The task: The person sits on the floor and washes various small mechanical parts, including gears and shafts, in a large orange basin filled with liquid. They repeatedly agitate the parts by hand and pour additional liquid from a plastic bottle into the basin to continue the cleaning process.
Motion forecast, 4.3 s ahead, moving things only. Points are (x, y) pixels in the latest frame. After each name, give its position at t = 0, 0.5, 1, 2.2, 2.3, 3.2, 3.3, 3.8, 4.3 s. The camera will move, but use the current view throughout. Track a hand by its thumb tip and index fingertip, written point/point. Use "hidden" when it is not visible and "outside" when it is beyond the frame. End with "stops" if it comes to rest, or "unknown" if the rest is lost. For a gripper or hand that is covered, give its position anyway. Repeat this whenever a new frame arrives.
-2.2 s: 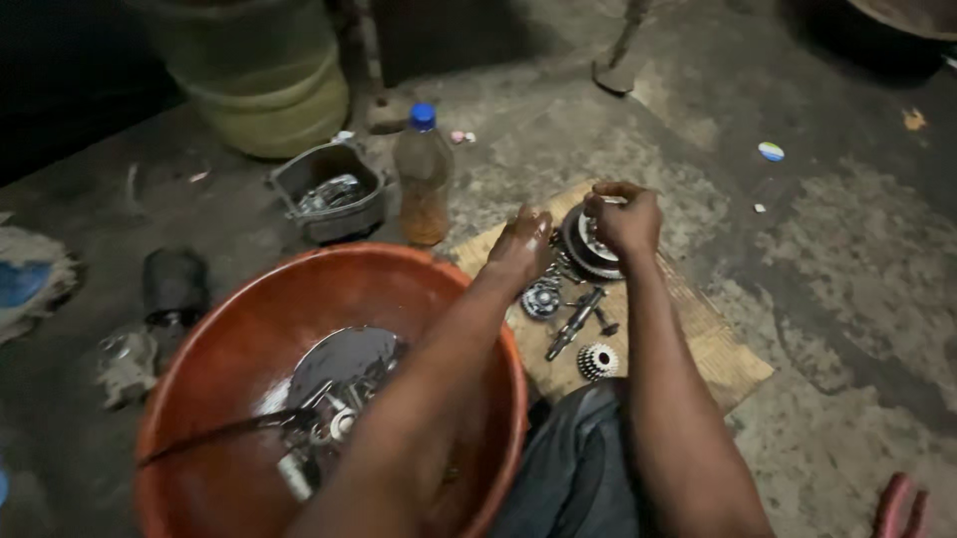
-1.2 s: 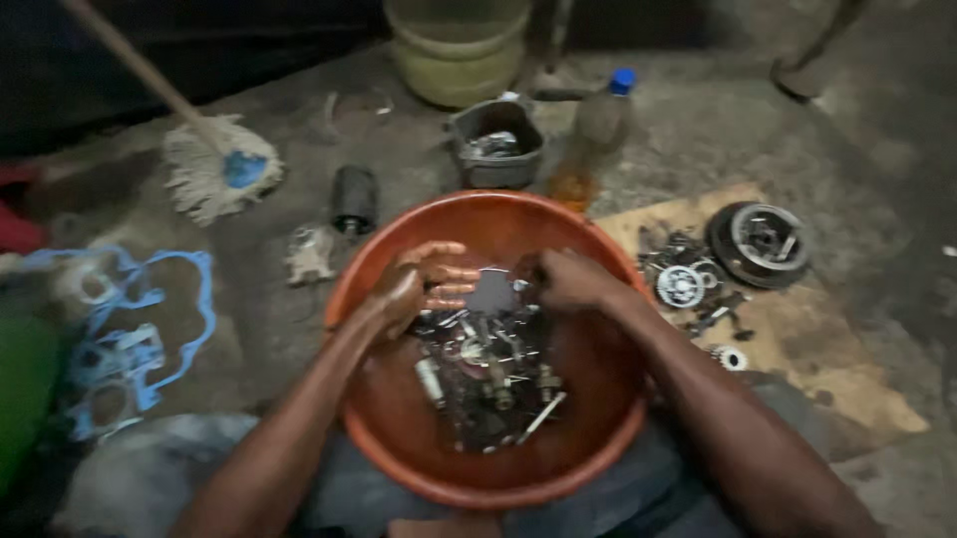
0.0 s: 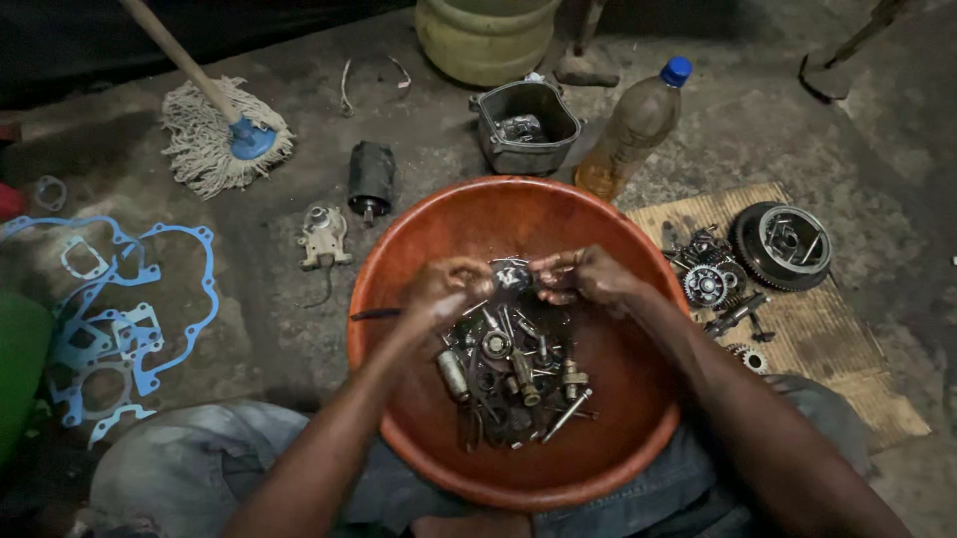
small metal gear: (478, 284) (462, 275) (455, 277) (453, 269) (453, 267) (468, 270) (477, 275) (486, 277) (487, 281)
thin metal scraping tool: hidden hidden hidden hidden hidden (558, 218) (554, 219) (556, 265) (522, 276)
left hand: (490, 290)/(492, 278) (455, 244)/(473, 257) (455, 253)/(466, 252) (442, 235)/(465, 270) (444, 241)/(462, 271) (456, 227)/(473, 279) (467, 229)/(484, 277) (468, 230)/(486, 278) (478, 233)/(500, 291)
right hand: (550, 276)/(536, 272) (562, 321)/(549, 312) (527, 323)/(528, 309) (509, 364)/(508, 358) (503, 373)/(499, 360) (529, 255)/(528, 247) (522, 259)/(520, 249) (522, 277)/(507, 269) (524, 298)/(511, 267)

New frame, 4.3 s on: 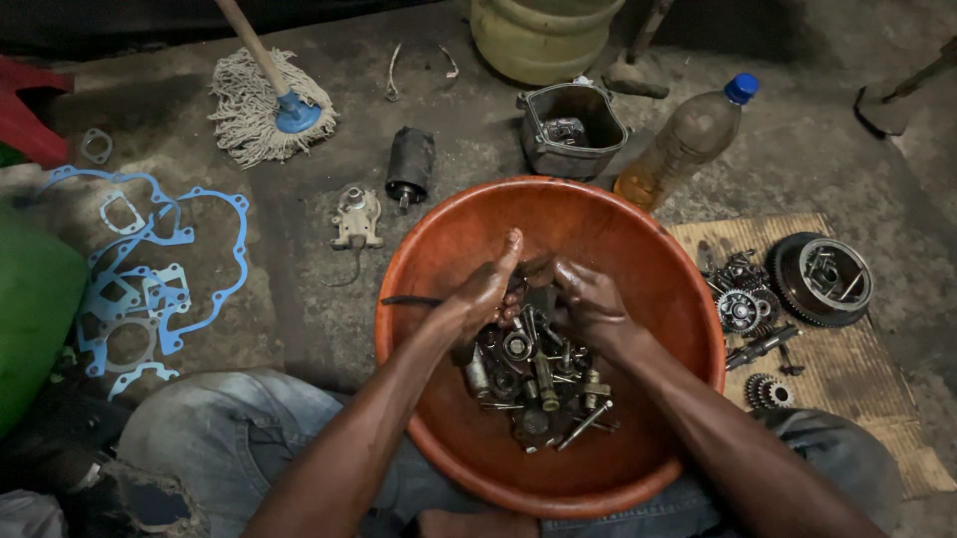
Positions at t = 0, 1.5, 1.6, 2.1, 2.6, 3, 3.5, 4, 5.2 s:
small metal gear: (516, 279) (512, 276) (509, 277) (508, 278) (518, 282) (504, 287) (513, 272) hidden (486, 267)
thin metal scraping tool: (550, 278) (601, 272) (602, 274) (589, 278) (597, 262) (638, 267) (597, 230) hidden hidden
left hand: (513, 230)/(527, 291) (497, 233)/(509, 282) (496, 235)/(506, 283) (492, 232)/(513, 271) (506, 242)/(542, 285) (493, 223)/(515, 280) (544, 265)/(534, 280) (509, 272)/(502, 282) (491, 240)/(501, 241)
right hand: (549, 301)/(541, 268) (559, 279)/(545, 269) (560, 276)/(546, 262) (546, 284)/(538, 278) (564, 288)/(549, 278) (563, 276)/(568, 267) (573, 257)/(577, 248) (587, 294)/(588, 279) (545, 301)/(551, 285)

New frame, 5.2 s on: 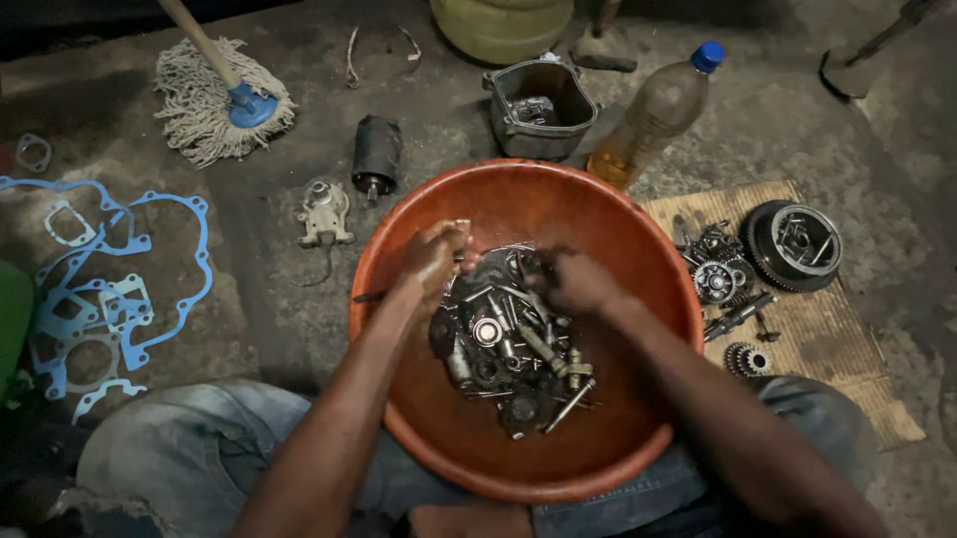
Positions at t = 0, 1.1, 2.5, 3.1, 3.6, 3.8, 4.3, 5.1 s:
small metal gear: (459, 256) (488, 259) (481, 258) (485, 262) (464, 243) (474, 237) (474, 248) (484, 250)
dark scrubbing rag: (538, 272) (517, 246) (529, 239) (520, 239) (540, 233) (537, 262) (488, 223) (520, 253)
left hand: (462, 227)/(473, 228) (473, 257)/(502, 235) (468, 240)/(487, 249) (482, 236)/(499, 238) (457, 226)/(473, 235) (460, 233)/(472, 227) (465, 237)/(481, 238) (480, 252)/(490, 228)
right hand: (522, 287)/(527, 269) (524, 290)/(494, 243) (522, 245)/(519, 235) (516, 274)/(476, 224) (537, 242)/(528, 215) (524, 260)/(541, 258) (493, 248)/(492, 231) (504, 266)/(501, 201)

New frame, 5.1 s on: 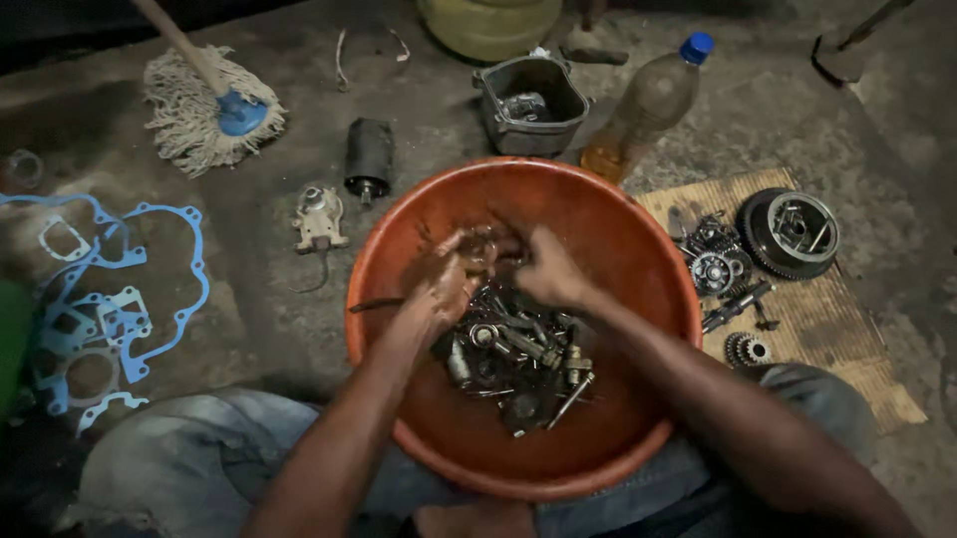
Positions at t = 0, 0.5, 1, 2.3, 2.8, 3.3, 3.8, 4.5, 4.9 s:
small metal gear: (478, 250) (472, 252) hidden (449, 243) (472, 262) (473, 250) (468, 250) (458, 247) (454, 251)
dark scrubbing rag: (513, 251) (509, 251) (488, 348) (532, 280) (480, 231) (511, 217) (504, 252) (510, 388) (516, 331)
left hand: (474, 252)/(483, 228) (462, 230)/(482, 237) (457, 250)/(465, 263) (436, 218)/(459, 243) (464, 227)/(494, 239) (464, 210)/(492, 213) (460, 219)/(479, 237) (451, 221)/(462, 232) (451, 224)/(467, 235)
right hand: (498, 265)/(492, 200) (500, 261)/(475, 220) (513, 365)/(505, 352) (522, 272)/(535, 288) (468, 275)/(450, 242) (485, 235)/(488, 213) (502, 277)/(477, 232) (538, 418)/(510, 402) (540, 346)/(512, 336)

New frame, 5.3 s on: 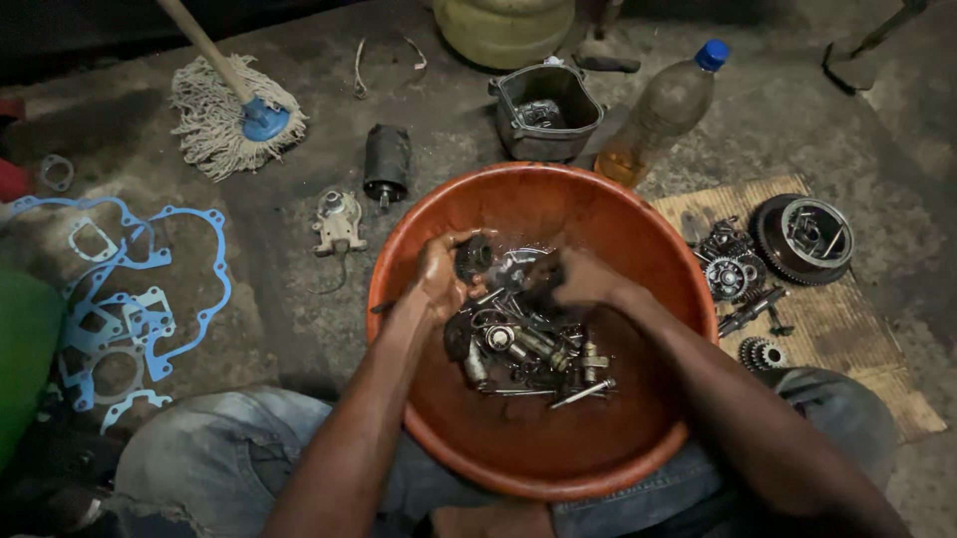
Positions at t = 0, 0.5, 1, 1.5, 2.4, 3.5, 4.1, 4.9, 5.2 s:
small metal gear: (476, 256) (481, 262) (484, 267) (488, 268) (496, 272) (481, 271) (490, 275) (478, 267) (478, 273)
dark scrubbing rag: (544, 279) (537, 270) (520, 247) (502, 262) (528, 234) (498, 281) (512, 254) (511, 262) (514, 267)
left hand: (466, 233)/(495, 236) (476, 235)/(500, 243) (473, 232)/(493, 254) (478, 236)/(493, 248) (477, 241)/(504, 264) (469, 241)/(493, 252) (467, 249)/(495, 264) (456, 250)/(479, 260) (459, 251)/(480, 260)
right hand: (554, 291)/(536, 280) (548, 288)/(553, 277) (514, 253)/(534, 235) (503, 251)/(517, 244) (521, 225)/(530, 217) (512, 310)/(492, 274) (504, 259)/(515, 246) (507, 266)/(517, 259) (509, 266)/(517, 258)

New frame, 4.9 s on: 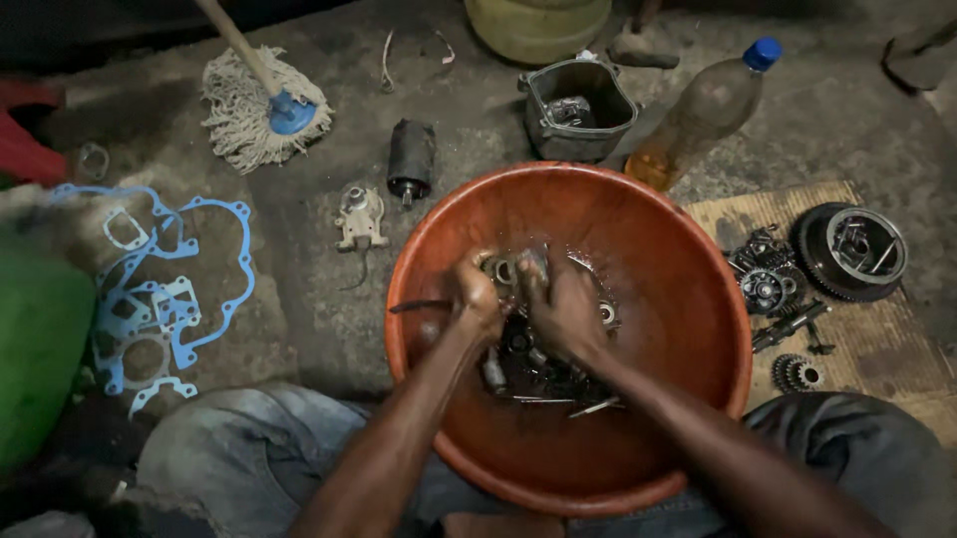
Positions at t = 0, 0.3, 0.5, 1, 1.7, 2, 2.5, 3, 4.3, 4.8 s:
small metal gear: (501, 271) (500, 277) (507, 281) (493, 270) (497, 272) (512, 280) (514, 285) (514, 286) (508, 282) (491, 271)
dark scrubbing rag: (534, 269) (537, 274) (532, 262) (508, 306) (557, 283) (534, 275) (544, 290) (560, 281) (541, 257) (553, 256)
left hand: (479, 253)/(502, 264) (481, 254)/(502, 263) (492, 253)/(510, 267) (481, 250)/(496, 259) (493, 244)/(513, 258) (504, 258)/(521, 272) (510, 265)/(522, 279) (510, 267)/(524, 276) (492, 261)/(513, 265) (488, 238)/(495, 257)
right hand: (530, 273)/(541, 266) (531, 273)/(540, 264) (527, 263)/(532, 255) (518, 311)/(521, 276) (564, 280)/(576, 268) (523, 268)/(533, 245) (552, 295)/(529, 258) (568, 291)/(543, 262) (538, 259)/(543, 242) (547, 265)/(567, 263)

